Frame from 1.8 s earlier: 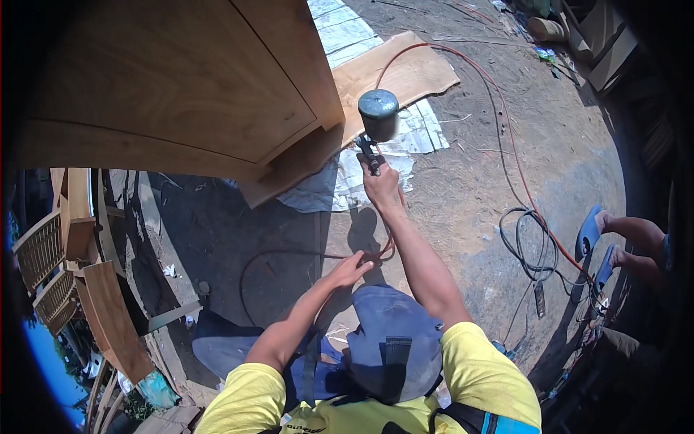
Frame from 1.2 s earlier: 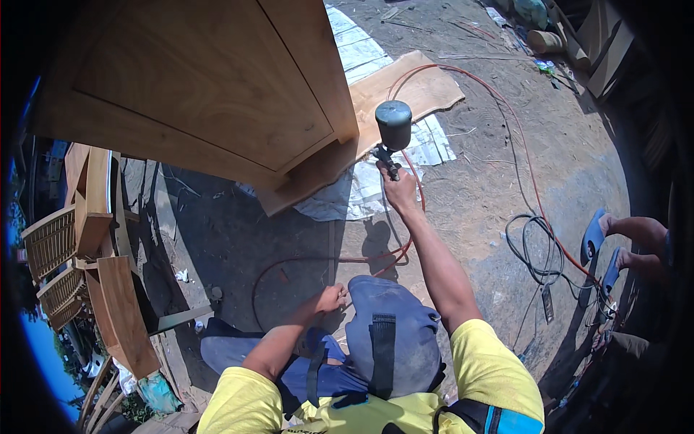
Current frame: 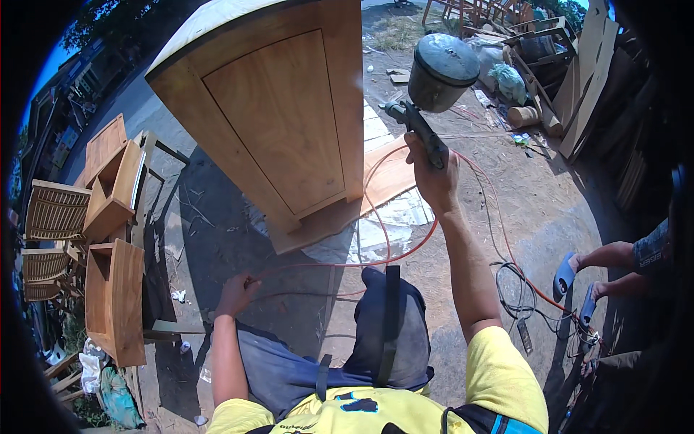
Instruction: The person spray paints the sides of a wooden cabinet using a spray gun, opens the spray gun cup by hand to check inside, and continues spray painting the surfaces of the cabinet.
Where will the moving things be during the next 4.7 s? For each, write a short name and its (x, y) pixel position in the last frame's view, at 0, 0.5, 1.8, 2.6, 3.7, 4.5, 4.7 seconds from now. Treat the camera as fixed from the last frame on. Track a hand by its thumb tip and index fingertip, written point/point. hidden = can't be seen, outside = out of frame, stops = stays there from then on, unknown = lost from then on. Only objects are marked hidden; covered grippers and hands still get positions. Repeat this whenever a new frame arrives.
metal spray gun with paint cup: (432, 100) (398, 185) (445, 39) (391, 176) (381, 179) (399, 102) (386, 151)
red air hose: (331, 265) (313, 284) (342, 253) (309, 277) (302, 280) (309, 259) (302, 269)
left hand: (259, 285)/(252, 281) (263, 286)/(254, 284) (278, 268)/(271, 269) (267, 278)/(259, 278) (265, 277)/(258, 277) (266, 266)/(260, 267) (263, 270)/(257, 271)
right hand: (407, 137)/(408, 137) (382, 207)/(388, 213) (408, 85)/(415, 83) (374, 204)/(380, 209) (367, 209)/(376, 213) (366, 146)/(377, 144) (362, 183)/(371, 188)

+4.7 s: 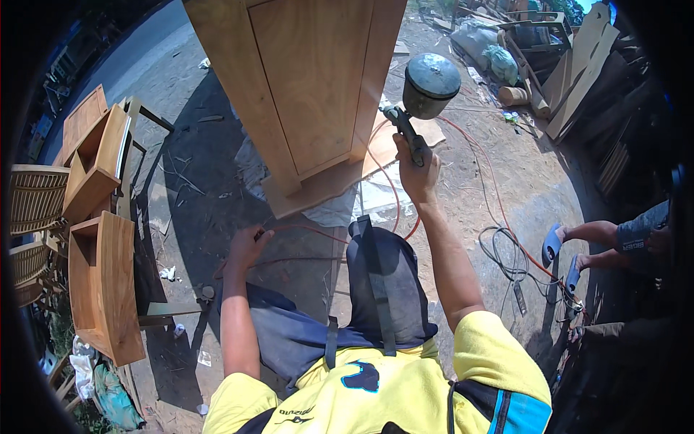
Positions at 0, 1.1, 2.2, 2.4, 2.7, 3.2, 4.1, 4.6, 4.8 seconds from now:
metal spray gun with paint cup: (421, 109) (362, 161) (434, 118) (465, 77) (448, 53) (340, 141) (334, 161) (367, 46) outside
red air hose: (314, 230) (294, 269) (322, 241) (336, 228) (334, 222) (305, 253) (295, 261) (309, 232) (317, 224)
left hand: (272, 233)/(264, 235) (250, 283)/(242, 288) (279, 244)/(269, 246) (290, 234)/(281, 237) (288, 228)/(278, 232) (260, 253)/(252, 256) (256, 257)/(247, 261) (264, 239)/(257, 243) (265, 237)/(258, 240)
right hand: (396, 138)/(402, 143) (347, 179)/(354, 189) (418, 148)/(417, 153) (446, 113)/(443, 111) (423, 103)/(417, 96) (334, 179)/(339, 175) (333, 192)/(338, 191) (349, 113)/(353, 108) (343, 63)/(346, 55)

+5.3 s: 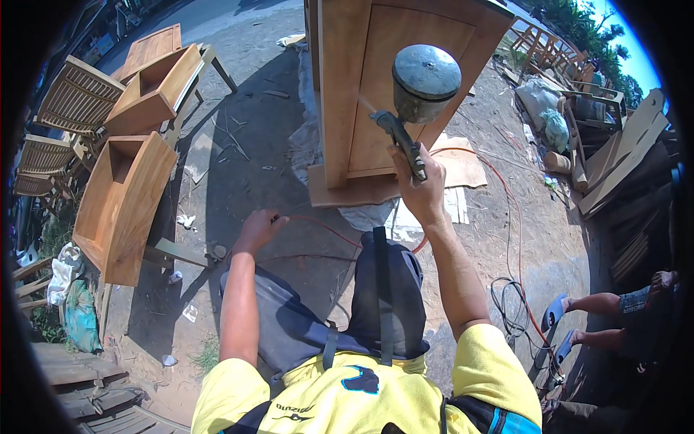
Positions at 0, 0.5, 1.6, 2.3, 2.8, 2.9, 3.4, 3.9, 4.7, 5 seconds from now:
metal spray gun with paint cup: (414, 113) (377, 174) (439, 71) (389, 131) (361, 187) (360, 189) (359, 171) (400, 72) (377, 167) (359, 193)
red air hose: (327, 228) (307, 243) (331, 222) (315, 230) (290, 245) (290, 246) (283, 246) (311, 227) (293, 235) (287, 248)
left hand: (287, 220)/(278, 221) (276, 230)/(266, 231) (290, 215)/(281, 215) (277, 220)/(270, 221) (263, 235)/(254, 236) (265, 237)/(258, 238) (256, 240)/(250, 241) (273, 221)/(268, 222) (265, 228)/(255, 231) (260, 238)/(250, 241)
right hand: (392, 155)/(399, 153) (366, 199)/(371, 198) (409, 125)/(414, 121) (367, 169)/(375, 169) (349, 210)/(353, 210) (349, 212)/(355, 214) (343, 201)/(353, 207) (362, 127)/(375, 130) (362, 195)/(367, 193) (349, 216)/(356, 218)

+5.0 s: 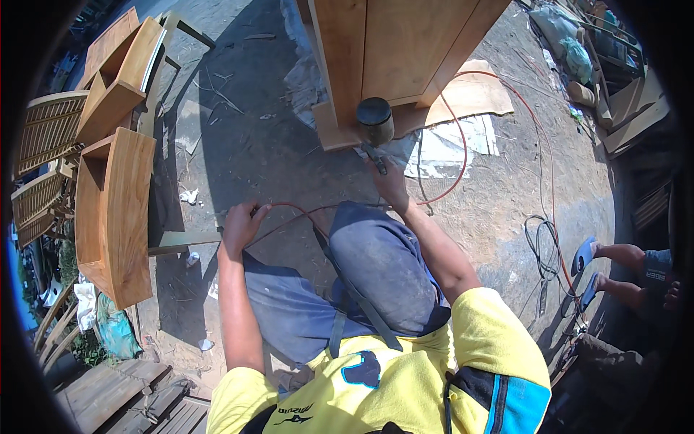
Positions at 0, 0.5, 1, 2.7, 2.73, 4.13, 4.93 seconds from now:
metal spray gun with paint cup: (375, 132) (385, 131) (415, 101) (616, 40) (616, 40) (447, 119) (437, 129)
red air hose: (301, 210) (303, 211) (324, 192) (358, 164) (361, 163) (344, 189) (335, 195)
left hand: (269, 207)/(258, 211) (269, 207)/(257, 214) (285, 187)/(274, 193) (308, 166)/(298, 166) (308, 165)/(298, 165) (308, 177)/(292, 181) (300, 184)/(285, 189)
right hand: (367, 160)/(375, 161) (373, 154)/(379, 158) (405, 139)/(409, 135) (579, 47)/(570, 48) (579, 44)/(570, 45) (430, 138)/(432, 146) (421, 152)/(424, 155)

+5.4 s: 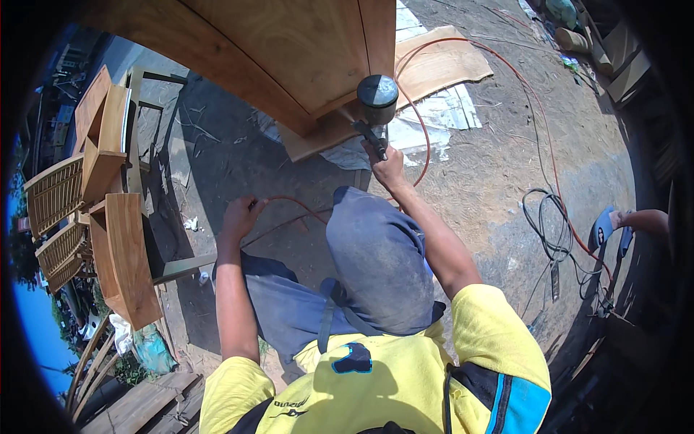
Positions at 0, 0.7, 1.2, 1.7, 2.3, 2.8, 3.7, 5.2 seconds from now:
metal spray gun with paint cup: (375, 117) (347, 116) (344, 114) (379, 117) (386, 95) (343, 127) (238, 31) (335, 95)
red air hose: (299, 203) (288, 212) (289, 209) (296, 208) (295, 214) (292, 229) (295, 193) (294, 202)
left hand: (266, 202)/(256, 207) (260, 217)/(249, 224) (263, 214)/(253, 221) (264, 214)/(255, 222) (256, 227)/(249, 234) (256, 229)/(247, 235) (262, 199)/(256, 203) (263, 201)/(259, 201)
right hand: (365, 144)/(371, 146) (341, 141)/(345, 139) (337, 137)/(344, 142) (365, 140)/(373, 143) (369, 119)/(380, 129) (333, 152)/(344, 154) (245, 126)/(254, 112) (323, 140)/(340, 137)

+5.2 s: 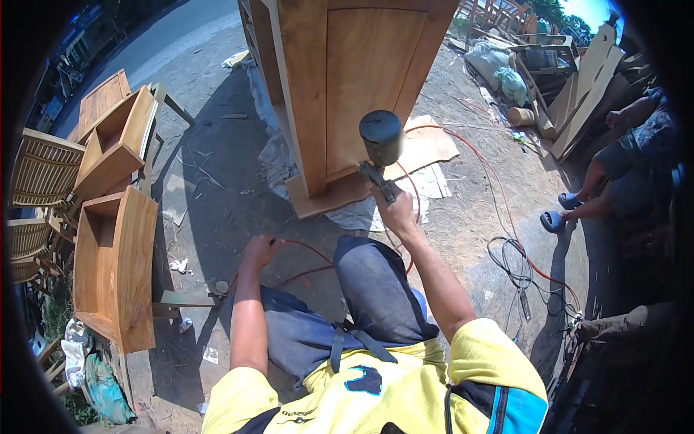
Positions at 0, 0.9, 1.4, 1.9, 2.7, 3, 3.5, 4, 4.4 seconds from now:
metal spray gun with paint cup: (381, 156) (406, 118) (363, 180) (370, 155) (416, 52) (393, 122) (372, 177) (391, 176) (410, 169)
red air hose: (310, 248) (318, 236) (297, 254) (303, 248) (357, 223) (320, 233) (300, 252) (299, 249) (317, 242)
left hand: (282, 243)/(274, 244) (284, 234)/(276, 237) (274, 250)/(265, 254) (278, 247)/(269, 249) (291, 229)/(284, 233) (287, 232)/(279, 234) (276, 246)/(266, 250) (280, 242)/(268, 248) (292, 235)/(280, 239)
right hand: (369, 187)/(376, 189) (382, 152)/(389, 155) (355, 204)/(361, 203) (358, 189)/(366, 190) (379, 101)/(389, 98) (374, 159)/(378, 153) (361, 202)/(365, 204) (386, 194)/(389, 200) (401, 192)/(405, 195)

